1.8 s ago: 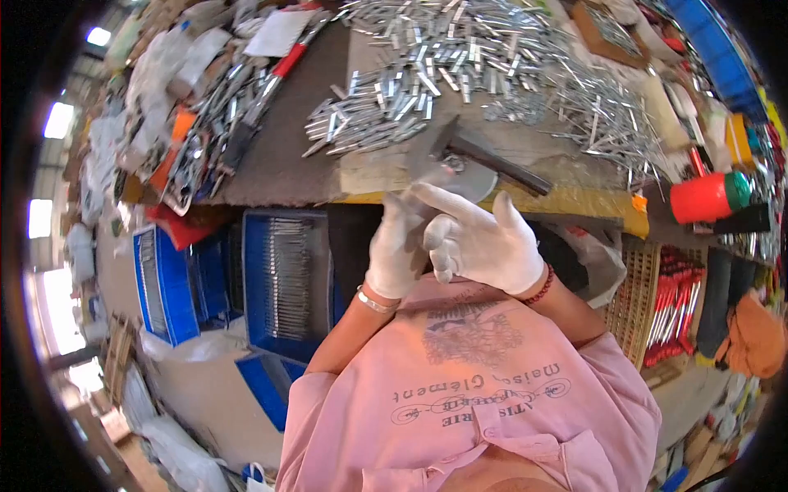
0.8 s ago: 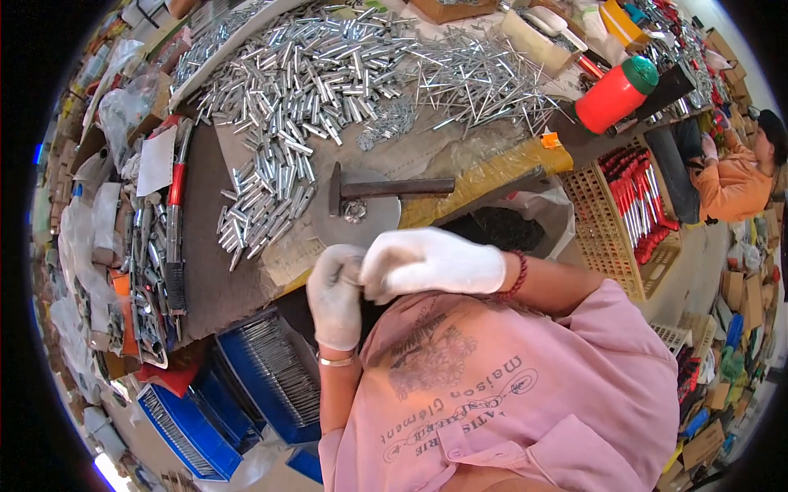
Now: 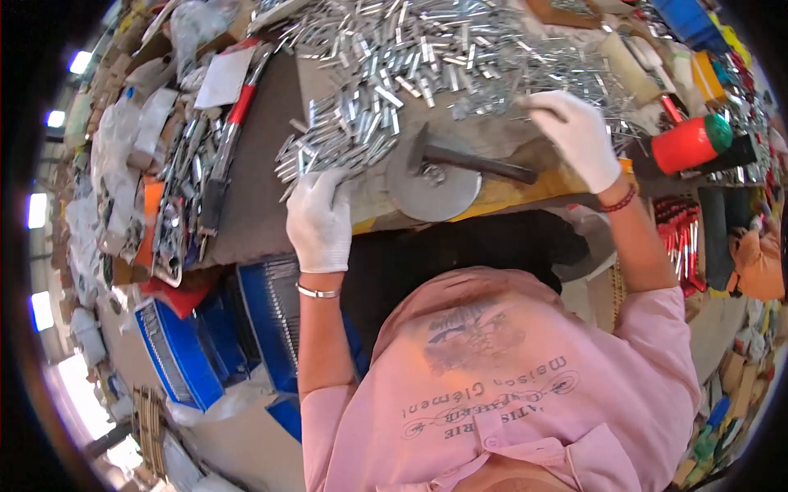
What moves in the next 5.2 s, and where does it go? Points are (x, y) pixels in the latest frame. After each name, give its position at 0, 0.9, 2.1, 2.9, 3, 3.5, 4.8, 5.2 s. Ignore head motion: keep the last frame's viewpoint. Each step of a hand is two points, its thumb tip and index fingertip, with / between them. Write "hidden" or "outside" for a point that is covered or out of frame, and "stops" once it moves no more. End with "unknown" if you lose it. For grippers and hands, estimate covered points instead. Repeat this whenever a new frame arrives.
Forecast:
short silver metal sleeve: hidden (409, 190) (407, 204) (416, 205) stops
thin metal rod: hidden (535, 151) (435, 197) (457, 190) stops
left hand: (342, 186)/(341, 175) (412, 197)/(410, 188) (411, 209)/(410, 199) stops
right hand: (541, 117)/(532, 104) (531, 152)/(510, 140) (460, 193)/(453, 191) (524, 117)/(521, 112) (527, 110)/(518, 100) (536, 110)/(498, 96) (504, 116)/(502, 115) (505, 115)/(500, 112)

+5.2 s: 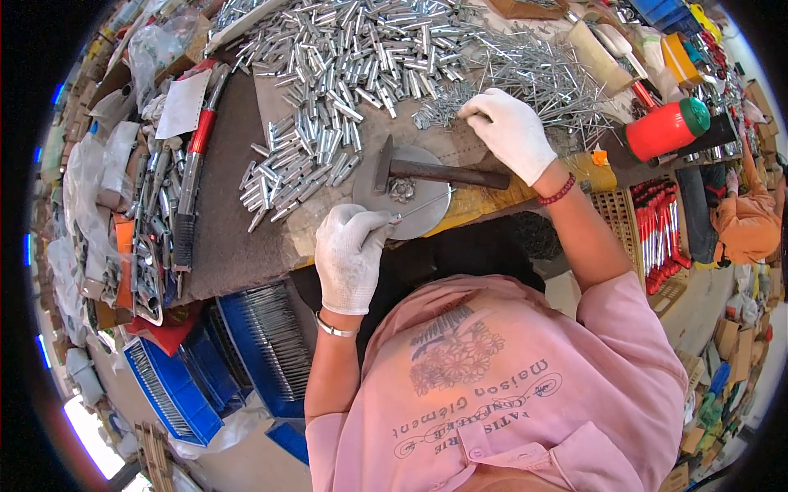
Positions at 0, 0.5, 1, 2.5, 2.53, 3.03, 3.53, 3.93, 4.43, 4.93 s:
hammer with dark handle: (440, 173) (440, 173) (440, 173) (442, 197) (446, 198) (434, 171) stops
short silver metal sleeve: (388, 221) (388, 222) (391, 219) (390, 218) (390, 218) (391, 220) (392, 222) (334, 235) hidden hidden
thin metal rod: (427, 203) (428, 203) (428, 201) (420, 207) (420, 207) (424, 208) (421, 253) (373, 274) hidden hidden
left hand: (386, 229)/(384, 222) (387, 229)/(383, 222) (387, 228)/(383, 223) (388, 227)/(382, 220) (388, 227)/(382, 220) (386, 229)/(383, 221) (394, 248)/(372, 216) (352, 256)/(322, 234) (281, 337)/(273, 343) (249, 342)/(243, 346)
right hand: (471, 118)/(466, 115) (454, 124)/(452, 122) (439, 154)/(432, 149) (473, 215)/(446, 188) (473, 221)/(446, 195) (449, 214)/(452, 200) (435, 272)/(430, 271) (440, 242)/(417, 212) (454, 197)/(434, 181) (443, 217)/(418, 205)

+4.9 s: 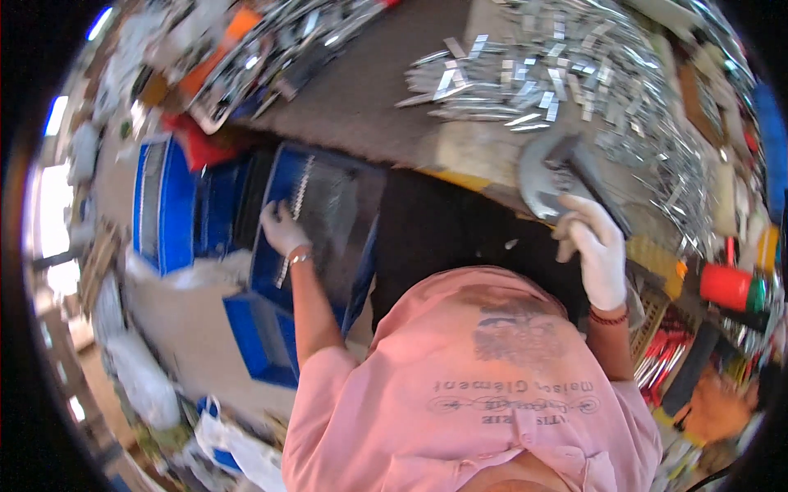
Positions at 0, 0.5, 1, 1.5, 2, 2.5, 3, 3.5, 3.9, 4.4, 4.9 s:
short silver metal sleeve: hidden hidden (542, 151) (553, 182) (544, 187) (538, 193) (537, 194) (537, 197) (539, 198) (543, 198) hidden
thin metal rod: hidden hidden hidden hidden (587, 202) (562, 203) (559, 202) (572, 209) (574, 209) hidden hidden
left hand: (281, 203)/(271, 203) (527, 128)/(526, 120) (534, 151)/(528, 146) (548, 189)/(546, 181) (540, 189)/(544, 184) (534, 195)/(539, 190) stops
right hand: (574, 225)/(560, 201) (576, 247)/(563, 236) (647, 189)/(647, 185) (640, 185)/(639, 174) (586, 208)/(583, 201) (584, 219)/(584, 215) (577, 211)/(577, 211) (600, 190)/(601, 182) (608, 163)/(608, 165) (565, 204)/(568, 201) (559, 212)/(558, 202)

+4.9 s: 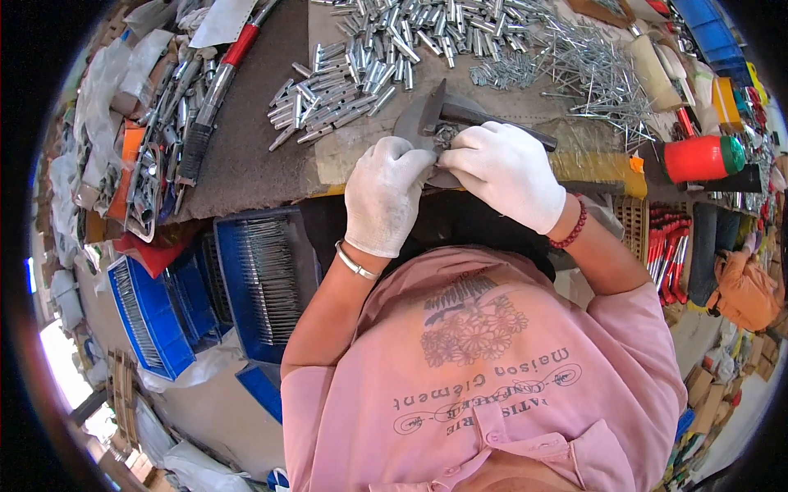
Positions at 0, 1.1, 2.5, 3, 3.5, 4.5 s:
short silver metal sleeve: hidden (429, 165) (273, 256) hidden hidden hidden
left hand: (423, 171)/(428, 159) (424, 171)/(424, 161) (283, 259)/(271, 259) (266, 272)/(258, 276) (300, 157)/(294, 147) (417, 166)/(413, 160)
right hand: (461, 171)/(453, 162) (482, 180)/(490, 167) (495, 157)/(478, 131) (499, 164)/(481, 137) (475, 181)/(456, 161) (520, 116)/(517, 114)

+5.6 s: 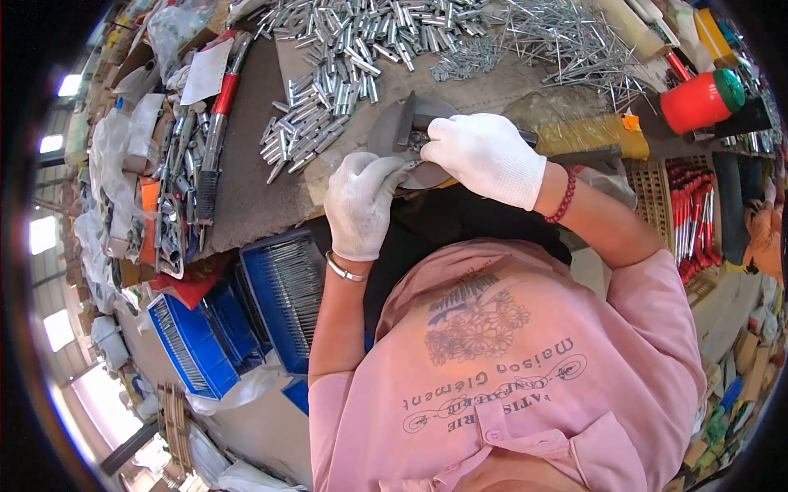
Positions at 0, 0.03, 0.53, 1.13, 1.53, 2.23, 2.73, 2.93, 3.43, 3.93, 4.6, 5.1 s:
hammer with dark handle: (431, 122) (431, 122) (431, 122) (431, 122) (431, 122) (431, 122) (431, 122) (431, 122) (462, 122) (461, 134) (456, 121) (456, 121)
short silver metal sleeve: (404, 169) (404, 168) (407, 170) (410, 168) (409, 169) (412, 166) (409, 169) (409, 168) (410, 166) (410, 165) (407, 173) (320, 217)
thin metal rod: (420, 161) (420, 161) (442, 157) (445, 154) (445, 154) (447, 151) (447, 151) (447, 151) (448, 152) (437, 156) (436, 205) (361, 242)
left hand: (402, 172)/(401, 163) (402, 172)/(401, 163) (400, 177)/(400, 168) (404, 175)/(404, 168) (403, 176)/(403, 168) (397, 175)/(401, 166) (400, 177)/(402, 169) (401, 175)/(403, 168) (402, 172)/(402, 164) (397, 172)/(400, 164) (398, 201)/(377, 167) (332, 230)/(310, 214)
right hand: (440, 157)/(438, 157) (440, 157)/(437, 157) (463, 121)/(457, 115) (502, 65)/(504, 64) (506, 69)/(501, 67) (474, 99)/(475, 93) (428, 160)/(427, 156) (428, 159)/(428, 155) (486, 138)/(465, 111) (477, 158)/(449, 131) (450, 228)/(443, 221) (469, 173)/(449, 147)

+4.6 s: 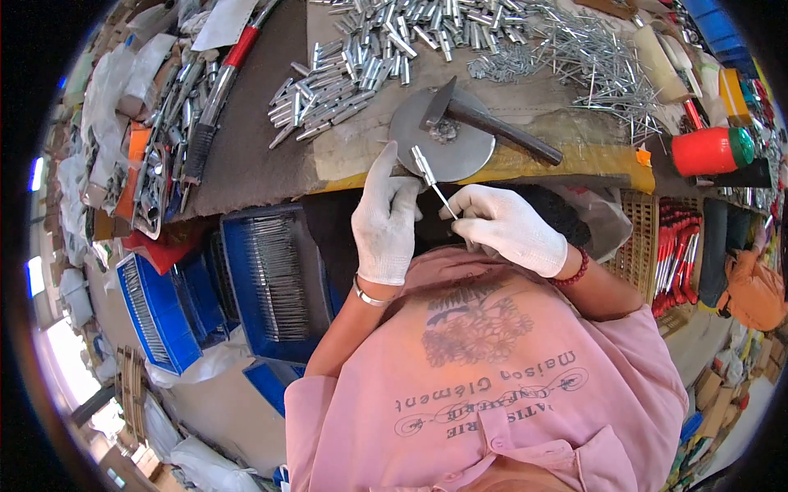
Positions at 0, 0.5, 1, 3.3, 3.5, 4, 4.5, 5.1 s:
short silver metal sleeve: (422, 165) (319, 196) hidden hidden hidden hidden hidden hidden
thin metal rod: (446, 203) (359, 229) hidden hidden hidden hidden hidden hidden
left hand: (406, 192)/(390, 153) (331, 212)/(308, 191) (278, 290)/(271, 296) (261, 145)/(251, 129) (331, 120)/(330, 112) (411, 159)/(409, 139) (418, 156)/(419, 146) (416, 165)/(415, 155)
right hand: (459, 228)/(451, 220) (488, 176)/(470, 147) (492, 153)/(477, 135) (529, 146)/(520, 131) (477, 159)/(471, 157) (482, 156)/(476, 153) (477, 157)/(475, 152) (467, 156)/(463, 154)

